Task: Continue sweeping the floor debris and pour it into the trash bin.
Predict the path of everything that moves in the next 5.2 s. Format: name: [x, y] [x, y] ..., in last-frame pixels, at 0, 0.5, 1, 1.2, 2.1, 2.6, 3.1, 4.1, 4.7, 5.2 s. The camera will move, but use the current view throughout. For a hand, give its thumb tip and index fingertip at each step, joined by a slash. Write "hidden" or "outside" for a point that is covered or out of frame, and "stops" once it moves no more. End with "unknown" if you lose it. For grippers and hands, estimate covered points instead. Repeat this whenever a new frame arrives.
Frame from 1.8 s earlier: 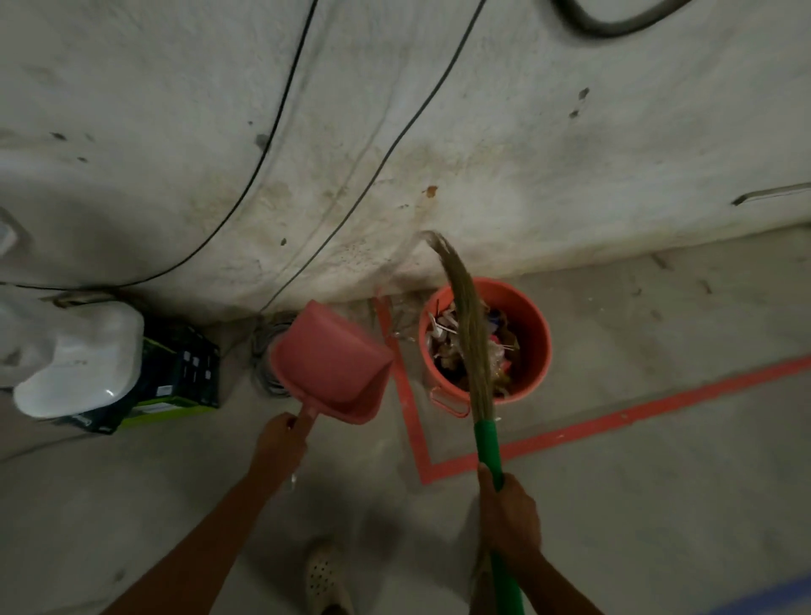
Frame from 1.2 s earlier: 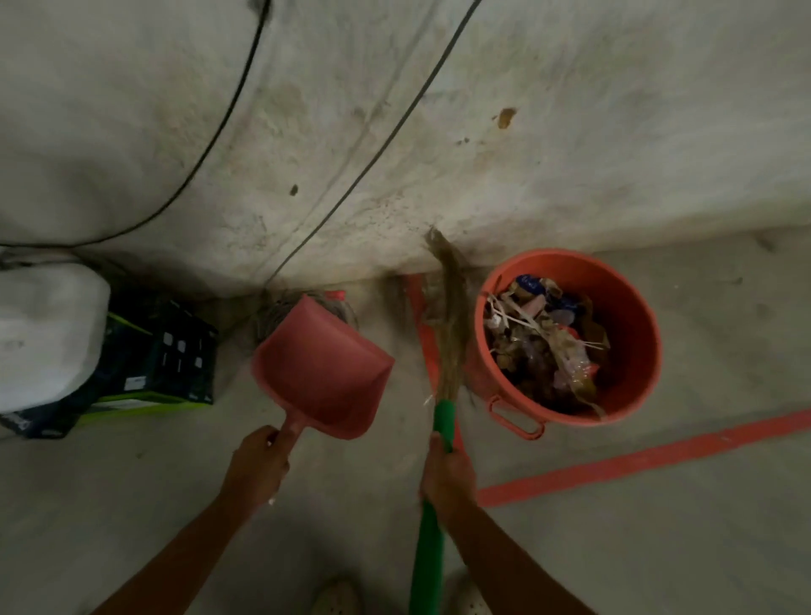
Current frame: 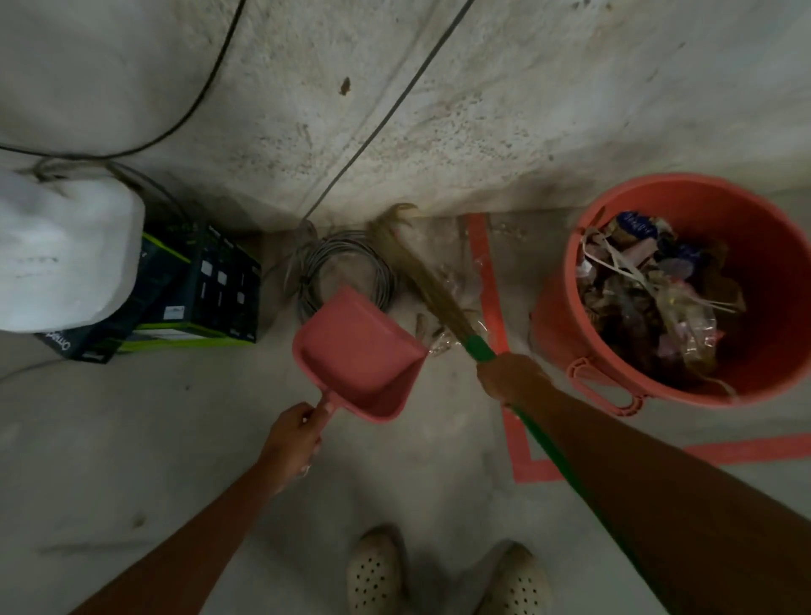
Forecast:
pink plastic dustpan: [359, 356] [363, 386] [347, 356] [333, 368] [326, 359] [309, 361] [335, 379] [572, 584] outside outside
grass broom with green handle: [475, 346] [560, 473] [471, 380] [469, 422] [470, 435] [467, 370] [469, 421] outside outside outside
clear plastic wrapper: hidden [518, 341] [518, 341] [518, 341] [518, 341] [518, 341] [518, 341] [760, 544] outside outside
crumpled shiny brown tape scraps: [444, 332] [468, 393] [468, 393] [468, 393] [468, 393] [468, 393] [468, 393] outside outside outside
left hand: [335, 398]/[314, 427] [322, 438]/[292, 468] [304, 388]/[277, 405] [285, 404]/[259, 422] [280, 396]/[256, 417] [262, 399]/[239, 418] [287, 418]/[262, 438] [504, 570]/[474, 567] outside outside
right hand: [489, 373]/[498, 389] [566, 526]/[582, 571] [462, 402]/[465, 421] [464, 458]/[467, 496] [466, 485]/[484, 511] [478, 394]/[492, 409] [463, 456]/[465, 492] outside outside outside

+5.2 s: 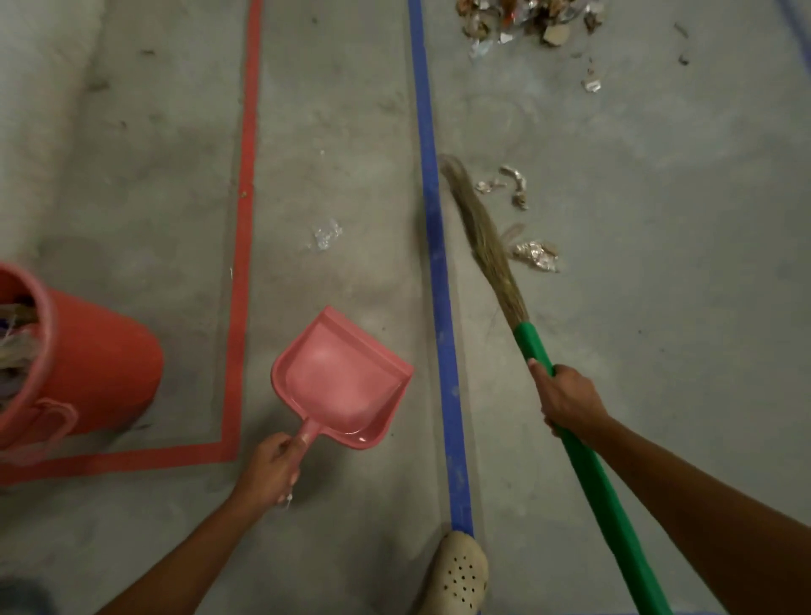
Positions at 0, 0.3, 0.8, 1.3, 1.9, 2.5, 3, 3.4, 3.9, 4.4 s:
pink plastic dustpan: [341, 379] [316, 327] [275, 278] [375, 218] [469, 247] [553, 151] [520, 104] outside outside outside
grass broom with green handle: [525, 332] [446, 322] [393, 286] [521, 224] [622, 281] [695, 166] [671, 123] [650, 17] [632, 48] outside
clear plastic wrapper: [324, 235] [324, 235] [342, 196] [529, 124] [563, 120] [563, 120] [638, 27] outside outside hidden
crumpled shiny brown tape scraps: [533, 254] [533, 254] [533, 254] [533, 254] [547, 221] [684, 57] [660, 16] outside outside hidden
left hand: [304, 439]/[296, 460] [287, 385]/[274, 407] [248, 301]/[234, 338] [344, 249]/[333, 265] [448, 265]/[430, 286] [529, 176]/[517, 193] [500, 124]/[487, 138] [501, 19]/[489, 30] outside outside
right hand: [530, 363]/[542, 392] [458, 350]/[476, 373] [399, 303]/[414, 326] [517, 249]/[522, 274] [640, 292]/[657, 312] [713, 182]/[726, 211] [674, 131]/[686, 159] [644, 30]/[643, 61] [622, 58]/[612, 74] outside/[637, 5]

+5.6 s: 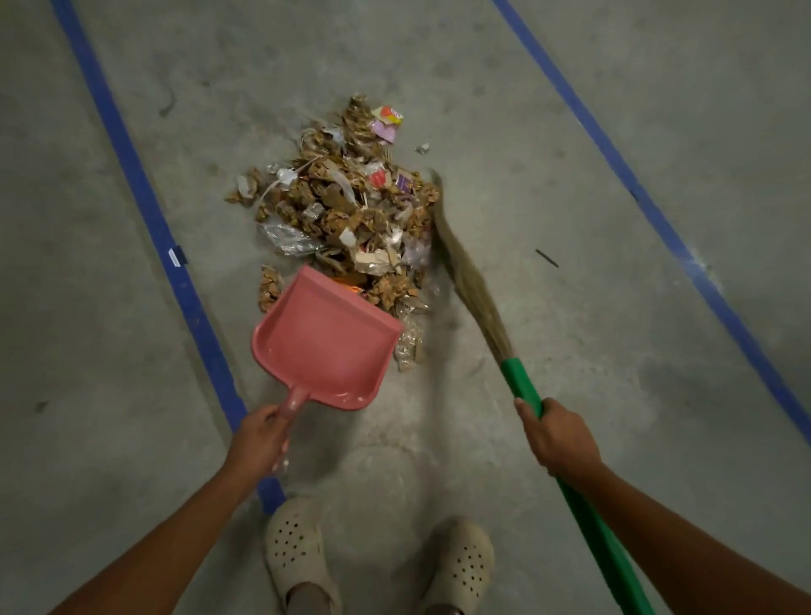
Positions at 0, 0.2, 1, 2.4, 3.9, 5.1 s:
pink plastic dustpan: [326, 340] [311, 380] [332, 328] [332, 289] hidden hidden
grass broom with green handle: [511, 365] [517, 370] [422, 365] [408, 332] hidden hidden
bunch of paper scraps with barcode label: [361, 241] [361, 241] [349, 263] [341, 274] [128, 87] hidden
left hand: [300, 396]/[289, 432] [271, 429]/[257, 472] [305, 351]/[297, 377] [320, 308]/[309, 342] unknown
right hand: [519, 398]/[535, 424] [525, 409]/[539, 427] [432, 391]/[445, 402] [415, 354]/[431, 369] unknown

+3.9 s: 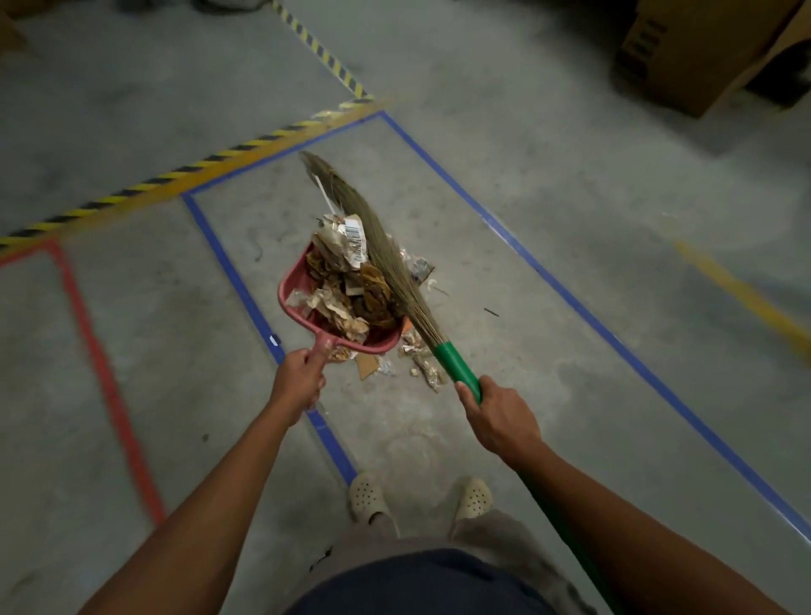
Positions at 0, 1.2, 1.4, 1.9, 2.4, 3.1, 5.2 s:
pink plastic dustpan: [341, 302] outside outside hidden hidden outside outside
grass broom with green handle: [444, 350] [409, 571] outside outside outside outside outside
bunch of paper scraps with barcode label: [348, 285] outside outside hidden hidden hidden outside
left hand: [331, 333]/[318, 371] outside outside unknown
right hand: [458, 381]/[473, 393] [461, 603]/[475, 577] outside outside outside outside outside

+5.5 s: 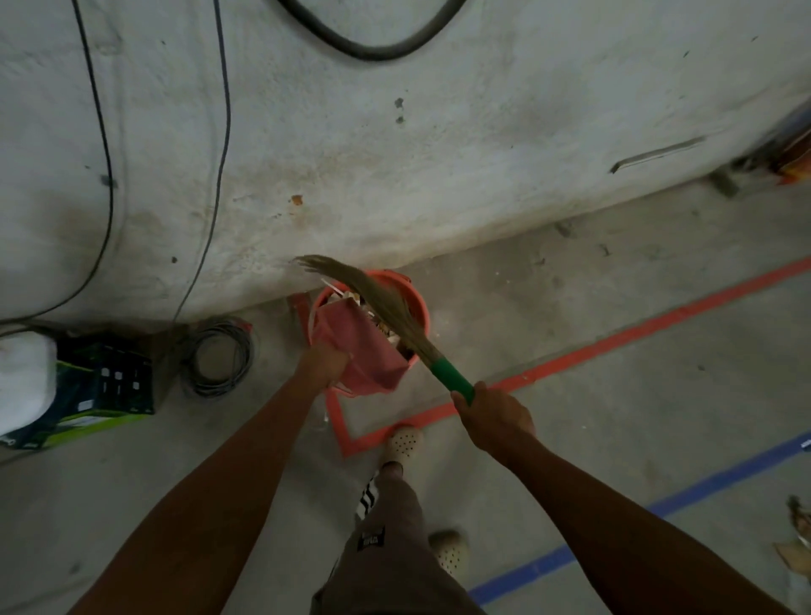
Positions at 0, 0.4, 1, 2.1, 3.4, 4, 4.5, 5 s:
pink plastic dustpan: [359, 347] [370, 318] [580, 263] outside outside outside outside outside
grass broom with green handle: [438, 365] [459, 339] [670, 379] outside outside outside outside outside
left hand: [351, 354]/[343, 366] [358, 342]/[348, 349] [526, 323]/[515, 331] outside outside [803, 536]/[795, 531] outside outside
right hand: [454, 389]/[477, 403] [471, 363]/[490, 384] [665, 423]/[662, 452] outside outside outside outside outside

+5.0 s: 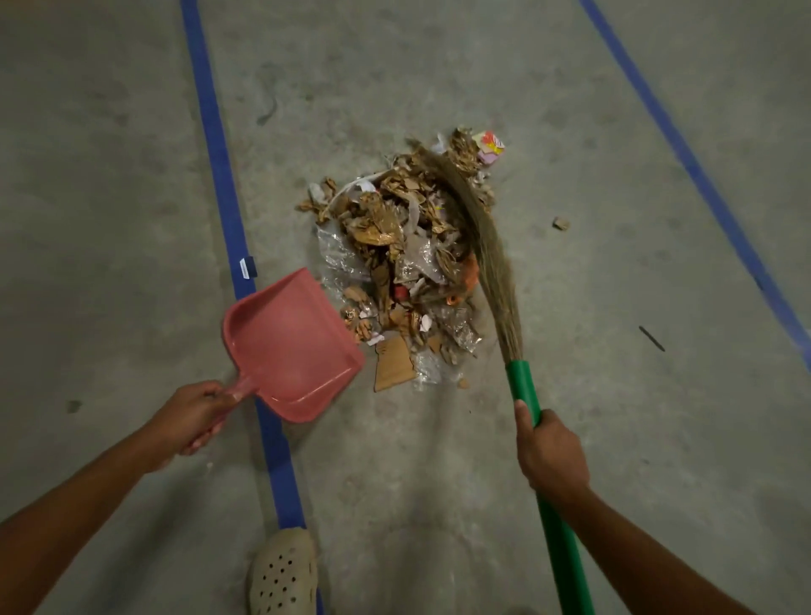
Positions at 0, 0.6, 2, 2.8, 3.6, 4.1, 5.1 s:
pink plastic dustpan: [291, 346] [339, 316] [379, 316] [428, 278] hidden hidden hidden
grass broom with green handle: [517, 366] [472, 371] [452, 369] [664, 454] hidden hidden hidden
heap of cardboard and plastic scraps: [399, 247] [369, 246] [374, 274] [387, 244] [369, 78] [406, 81] hidden
left hand: [237, 394]/[225, 412] [291, 349]/[287, 361] [363, 358]/[351, 371] [355, 426]/[313, 471] unknown
right hand: [518, 402]/[527, 434] [479, 405]/[494, 423] [460, 403]/[473, 425] [732, 610]/[698, 609] unknown

